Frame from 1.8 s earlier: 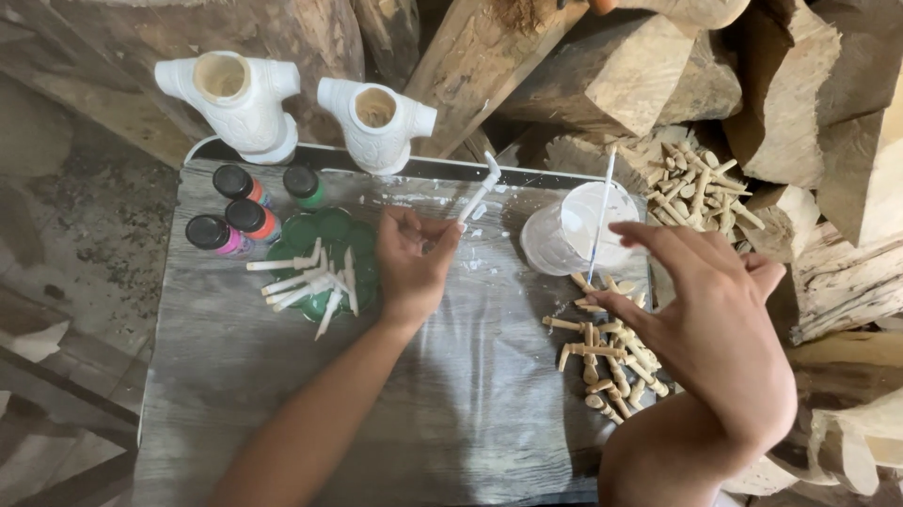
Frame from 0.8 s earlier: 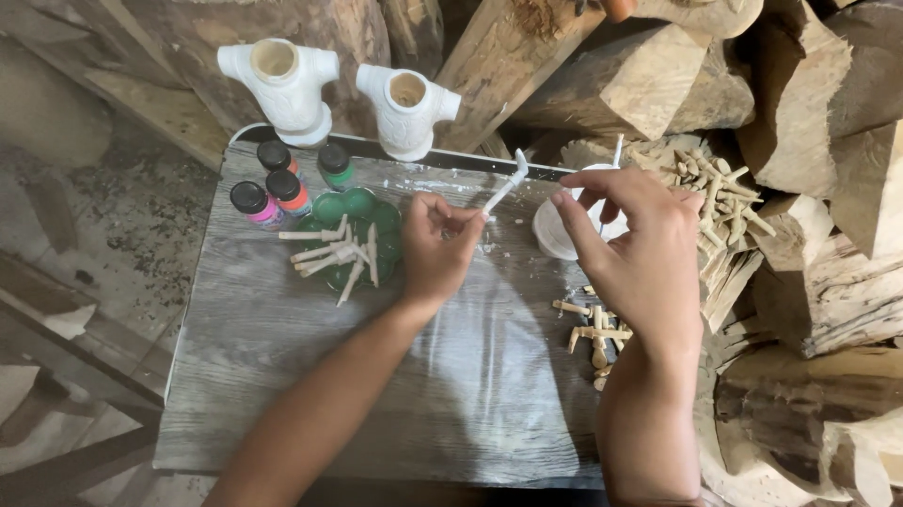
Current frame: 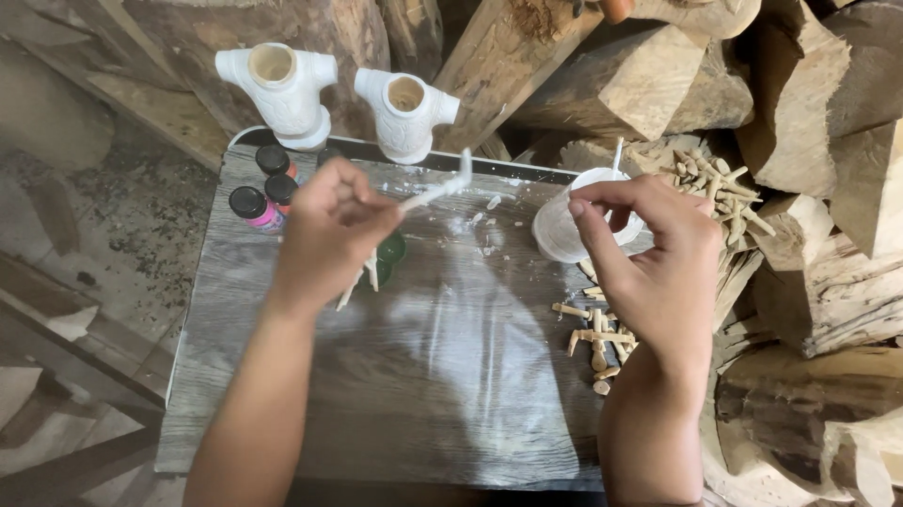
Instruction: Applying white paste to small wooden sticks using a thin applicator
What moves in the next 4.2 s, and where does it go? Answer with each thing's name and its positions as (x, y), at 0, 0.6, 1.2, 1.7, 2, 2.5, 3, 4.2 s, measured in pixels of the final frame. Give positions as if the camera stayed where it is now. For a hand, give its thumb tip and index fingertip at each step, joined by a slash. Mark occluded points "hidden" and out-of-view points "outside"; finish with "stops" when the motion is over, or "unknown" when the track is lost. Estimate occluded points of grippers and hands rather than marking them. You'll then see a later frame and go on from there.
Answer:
white-coated bent wooden stick: (436, 193) (405, 190) (438, 207) hidden hidden hidden hidden (402, 218)
left hand: (399, 215)/(371, 207) (374, 215)/(353, 209) (409, 226)/(388, 224) (435, 233)/(410, 232) (433, 233)/(405, 224) (431, 228)/(406, 211) (437, 224)/(411, 200) (487, 404)/(479, 382)
right hand: (577, 202)/(574, 206) (533, 223)/(519, 219) (461, 226)/(463, 211) (448, 235)/(444, 232) (450, 235)/(446, 233) (449, 235)/(448, 229) (457, 228)/(455, 220) (446, 210)/(438, 201)

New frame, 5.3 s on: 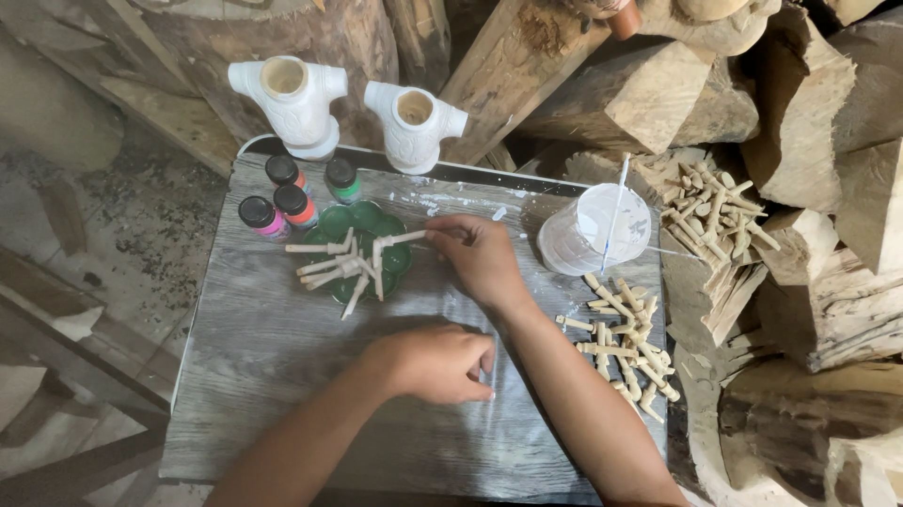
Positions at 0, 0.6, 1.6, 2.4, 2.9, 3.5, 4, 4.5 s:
left hand: (490, 392)/(481, 373) (460, 357)/(466, 330) (469, 360)/(475, 321) (463, 280)/(459, 267) (454, 268)/(453, 264) (451, 265)/(450, 260) stops
right hand: (434, 239)/(425, 224) (431, 244)/(425, 227) (426, 255)/(422, 240) (470, 227)/(462, 211) (612, 293)/(600, 285) (619, 303)/(609, 295) (593, 306)/(588, 290) (603, 310)/(594, 300)

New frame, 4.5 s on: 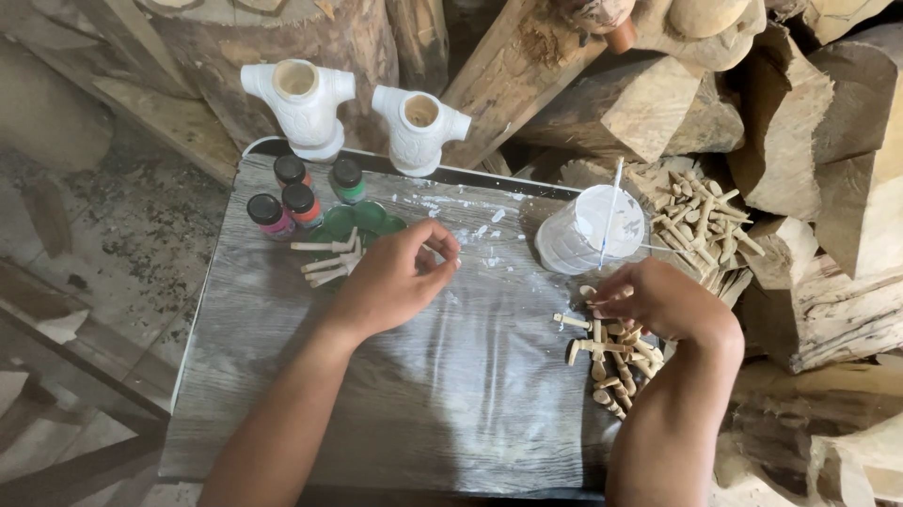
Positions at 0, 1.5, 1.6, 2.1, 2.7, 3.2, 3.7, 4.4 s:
carved wooden stick with rounded end: (590, 294) (504, 242) (501, 243) (499, 249) (480, 234) (480, 221) (483, 214) (481, 213)
thin blue-and-white applicator brush: (611, 214) (611, 214) (611, 214) (611, 214) (611, 214) (636, 208) (670, 197) (629, 204)
left hand: (460, 267)/(456, 255) (498, 274)/(504, 244) (503, 278)/(506, 260) (500, 277)/(501, 270) (487, 262)/(491, 257) (482, 256)/(485, 251) (477, 249)/(482, 244) (473, 248)/(480, 247)
right hand: (601, 309)/(592, 300) (502, 257)/(509, 247) (500, 259)/(507, 248) (502, 258)/(511, 248) (579, 276)/(572, 243) (621, 226)/(628, 214) (691, 199)/(695, 193) (619, 212)/(623, 212)

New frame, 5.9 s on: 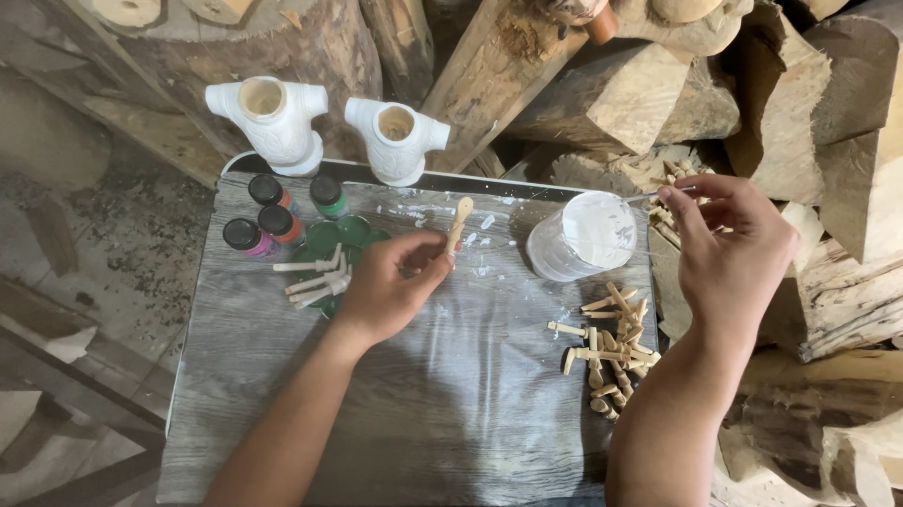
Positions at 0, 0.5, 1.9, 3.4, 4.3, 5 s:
thin blue-and-white applicator brush: (653, 194) (663, 201) (594, 218) (563, 236) (552, 232) (550, 234)
left hand: (451, 258)/(458, 261) (452, 259)/(458, 265) (455, 250)/(462, 242) (461, 263)/(463, 236) stops
right hand: (663, 187)/(680, 187) (682, 184)/(697, 192) (621, 209)/(637, 205) (611, 242)/(589, 240) (587, 236)/(569, 237) (584, 241)/(566, 241)

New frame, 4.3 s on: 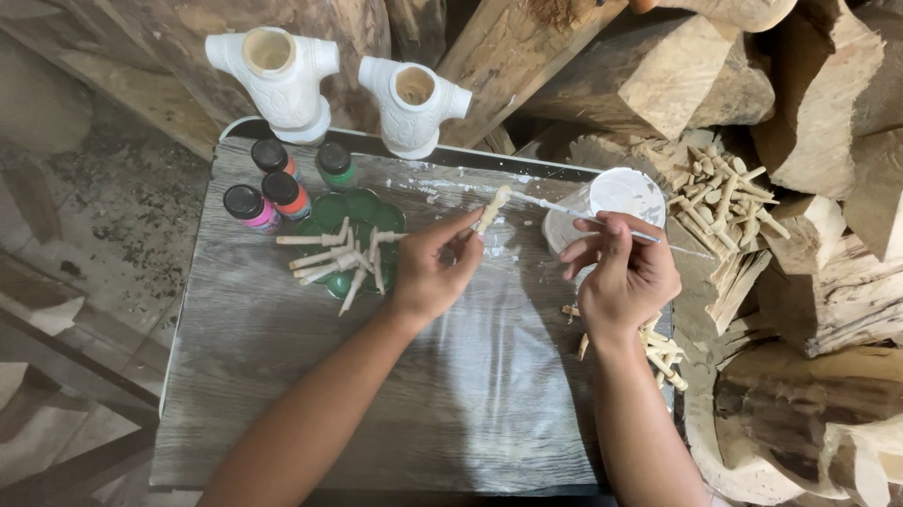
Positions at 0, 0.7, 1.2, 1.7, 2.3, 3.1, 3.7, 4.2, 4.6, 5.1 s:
thin blue-and-white applicator brush: (584, 215) (582, 218) (580, 222) (585, 216) (590, 221) (574, 232) (571, 241) (576, 247) (569, 249) (586, 239)
right hand: (623, 222)/(602, 222) (621, 227)/(599, 226) (627, 232)/(605, 231) (631, 228)/(608, 226) (636, 228)/(614, 227) (604, 242)/(589, 238) (596, 252)/(585, 249) (604, 260)/(590, 257) (590, 260)/(581, 260) (619, 252)/(603, 250)

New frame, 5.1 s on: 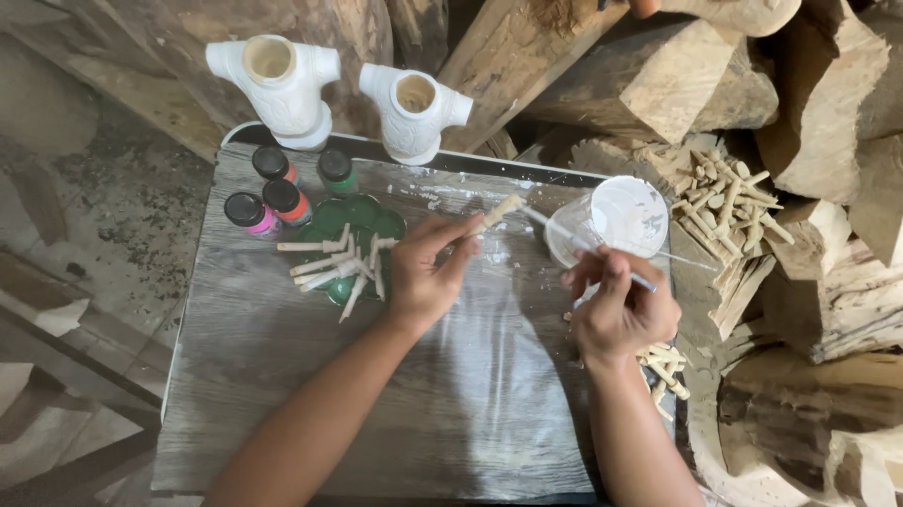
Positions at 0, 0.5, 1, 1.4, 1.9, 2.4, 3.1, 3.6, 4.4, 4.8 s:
thin blue-and-white applicator brush: (586, 246) (574, 252) (574, 258) (592, 246) (607, 242) (601, 239) (612, 241) (612, 237) (600, 243) (611, 236)
right hand: (619, 260)/(602, 257) (595, 269)/(586, 265) (605, 278)/(589, 272) (635, 259)/(613, 257) (659, 254)/(632, 254) (651, 248)/(624, 249) (673, 251)/(643, 250) (668, 247)/(644, 249) (649, 251)/(625, 253) (660, 244)/(636, 247)

